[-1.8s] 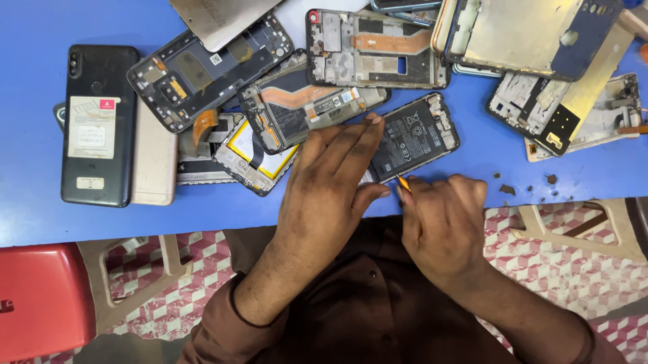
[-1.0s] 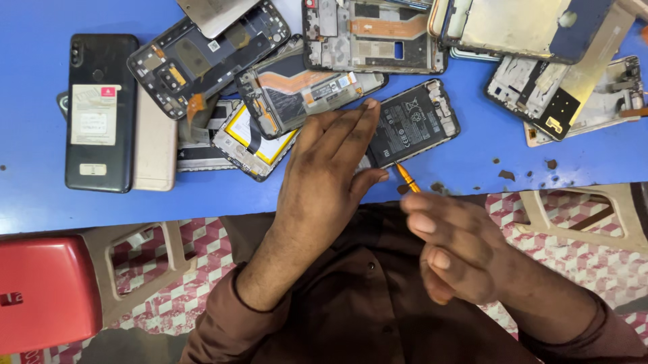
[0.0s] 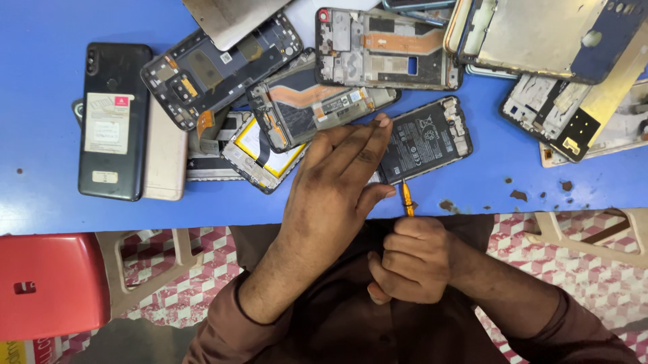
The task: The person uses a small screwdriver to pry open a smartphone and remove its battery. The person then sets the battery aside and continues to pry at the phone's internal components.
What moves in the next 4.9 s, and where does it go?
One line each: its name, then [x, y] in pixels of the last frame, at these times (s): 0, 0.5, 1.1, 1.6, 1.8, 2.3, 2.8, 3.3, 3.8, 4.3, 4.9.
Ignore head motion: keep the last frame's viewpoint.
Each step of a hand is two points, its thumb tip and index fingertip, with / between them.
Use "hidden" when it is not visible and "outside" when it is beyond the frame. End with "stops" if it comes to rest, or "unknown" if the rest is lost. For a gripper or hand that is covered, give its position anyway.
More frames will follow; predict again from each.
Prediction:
small orange screwdriver: [408, 202] [409, 203] [409, 202] [406, 199] [404, 199] [408, 202] [412, 202] [411, 194] [410, 190] [441, 209] [526, 161]
opened phone chassis with silver battery bay: [410, 147] [412, 147] [412, 148] [407, 147] [406, 145] [409, 148] [409, 152] [409, 145] [408, 144] [408, 148] [423, 156]
left hand: [390, 197]/[388, 117] [391, 195]/[388, 119] [389, 199]/[390, 119] [389, 195]/[387, 114] [387, 193]/[388, 114] [392, 196]/[392, 115] [390, 199]/[391, 116] [391, 192]/[391, 113] [390, 196]/[390, 115] [390, 193]/[387, 116] [398, 192]/[399, 137]
right hand: [365, 275]/[375, 255] [367, 282]/[373, 265] [382, 268]/[377, 258] [382, 263]/[376, 253] [382, 264]/[375, 255] [397, 241]/[389, 245] [423, 222]/[405, 232] [392, 263]/[390, 249] [381, 238]/[385, 234] [495, 268]/[494, 258] [459, 206]/[488, 199]

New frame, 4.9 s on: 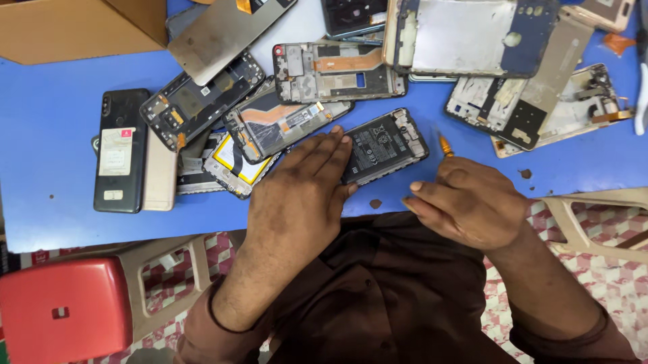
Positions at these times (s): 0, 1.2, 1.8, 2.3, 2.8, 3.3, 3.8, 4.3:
small orange screwdriver: [447, 148] [470, 133] [468, 134] [476, 193] [442, 198] [417, 187] [406, 185] [387, 192]
black phone battery: [375, 150] [381, 135] stops
left hand: [350, 187]/[344, 139] [327, 160]/[331, 137] [331, 161]/[333, 136] [331, 170]/[336, 142] [327, 170]/[329, 143] [326, 171]/[327, 143] [327, 167]/[328, 140] [327, 168]/[326, 145]
right hand: [400, 194]/[419, 183] [405, 144]/[402, 150] [399, 150]/[403, 155] [514, 204]/[511, 213] [538, 203]/[516, 213] [448, 190]/[446, 169] [495, 210]/[480, 200] [467, 256]/[444, 236]

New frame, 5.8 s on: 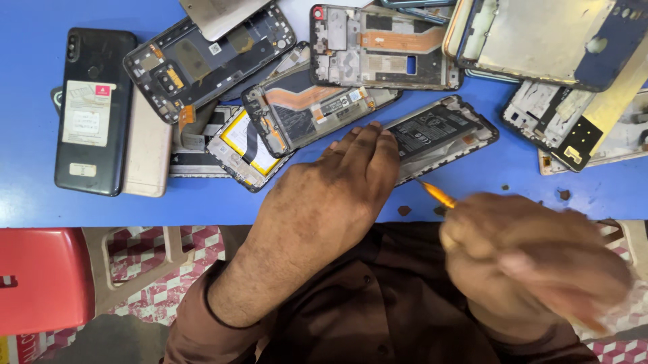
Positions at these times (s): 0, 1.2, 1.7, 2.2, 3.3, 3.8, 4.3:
small orange screwdriver: [439, 195] [478, 163] [453, 164] [451, 188] [463, 188] [470, 173] [493, 178]
black phone battery: [427, 130] [435, 134] [431, 136] [431, 140] [434, 138] [430, 139] [429, 144]
left hand: [372, 168]/[372, 137] [382, 173]/[380, 142] [376, 171]/[381, 141] [377, 178]/[381, 146] [376, 173]/[379, 146] [375, 172]/[380, 144] [380, 177]/[385, 144]
right hand: [559, 277]/[505, 259] [586, 214]/[548, 202] [542, 203]/[505, 186] [558, 229]/[501, 200] [550, 267]/[514, 224] [572, 246]/[537, 211] [640, 224]/[587, 207]

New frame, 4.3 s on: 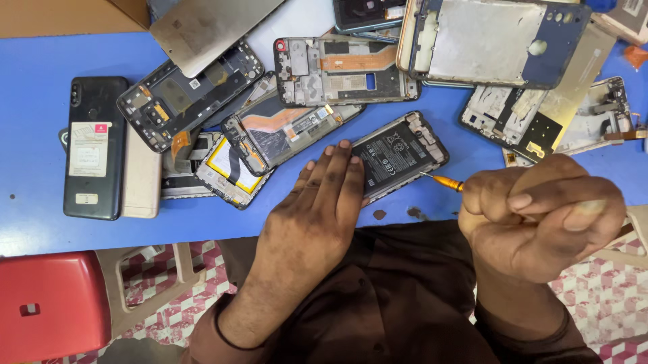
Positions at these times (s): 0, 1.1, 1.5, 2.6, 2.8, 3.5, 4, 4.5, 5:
black phone battery: [389, 157] [387, 157] [389, 156] [393, 157] [396, 158] [398, 158] [399, 154] [402, 155] [396, 150]
opened phone chassis with silver battery bay: [380, 164] [374, 162] [376, 160] [380, 164] [382, 166] [384, 176] [386, 172] [386, 172] [374, 178]
left hand: [349, 189]/[349, 160] [368, 197]/[347, 161] [358, 187]/[352, 157] [369, 191]/[356, 156] [360, 185]/[355, 157] [350, 183]/[352, 157] [349, 172]/[348, 160] [349, 164]/[347, 158] [365, 157]/[350, 147]
right hand: [578, 216]/[535, 203] [406, 200]/[428, 164] [402, 199]/[427, 171] [399, 199]/[432, 176] [401, 201]/[434, 178] [403, 201]/[434, 174] [407, 200]/[434, 173] [409, 206]/[434, 178] [407, 209]/[432, 192]

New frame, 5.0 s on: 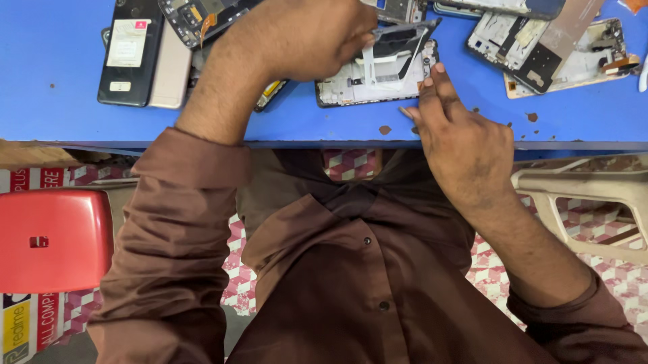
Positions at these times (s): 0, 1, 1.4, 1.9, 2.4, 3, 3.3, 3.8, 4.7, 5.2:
small orange screwdriver: hidden hidden hidden hidden hidden [463, 85] [469, 106] [461, 108] hidden hidden
black phone battery: [399, 38] [380, 47] [382, 56] [389, 83] [384, 103] [391, 112] [394, 130] [392, 124] [403, 99] [417, 101]
opened phone chassis with silver battery bay: [377, 78] [369, 50] [363, 42] [369, 31] [369, 41] [373, 41] [377, 37] [385, 46] [382, 57] [378, 61]
left hand: [369, 44]/[355, 38] [340, 73]/[350, 50] [357, 90]/[347, 16] [354, 84]/outside [344, 68]/[344, 21] [344, 67]/[350, 27] [345, 64]/[352, 21] [344, 71]/[363, 21] [356, 141]/[354, 74] [359, 136]/[361, 62]
right hand: [406, 112]/[432, 93] [425, 53]/[431, 28] [381, 91]/[398, 36] [396, 102]/[406, 63] [408, 108]/[401, 82] [401, 116]/[398, 103] [402, 134]/[406, 125] [399, 129]/[400, 124] [398, 113]/[404, 109] [423, 109]/[441, 101]

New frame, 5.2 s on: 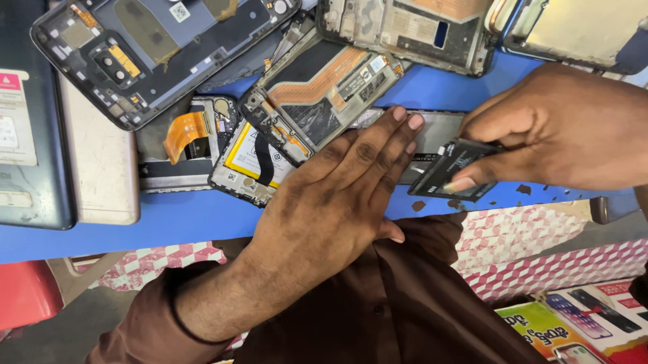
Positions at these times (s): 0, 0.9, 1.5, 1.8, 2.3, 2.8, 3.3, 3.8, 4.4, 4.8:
small orange screwdriver: hidden hidden hidden hidden outside outside outside [608, 125] [638, 93] [640, 83]
black phone battery: [458, 170] [490, 153] [473, 144] [482, 137] [482, 137] [482, 137] [488, 123] [522, 105] [358, 102] [434, 105]
opened phone chassis with silver battery bay: [431, 144] [434, 152] [428, 139] [425, 144] [436, 133] [477, 112] [518, 107] stops
left hand: [393, 241]/[404, 138] [401, 246]/[404, 149] [406, 218]/[412, 157] [409, 219]/[412, 161] [411, 218]/[428, 173] [466, 216]/[500, 175] [481, 175]/[526, 107] [529, 147]/[545, 97] [362, 128]/[370, 74] [432, 139]/[453, 81]
right hand: [467, 188]/[487, 173] [513, 167]/[506, 151] [483, 135]/[477, 112] [549, 123]/[546, 80] outside outside outside [636, 98]/outside [581, 162]/outside [573, 154]/[637, 118]

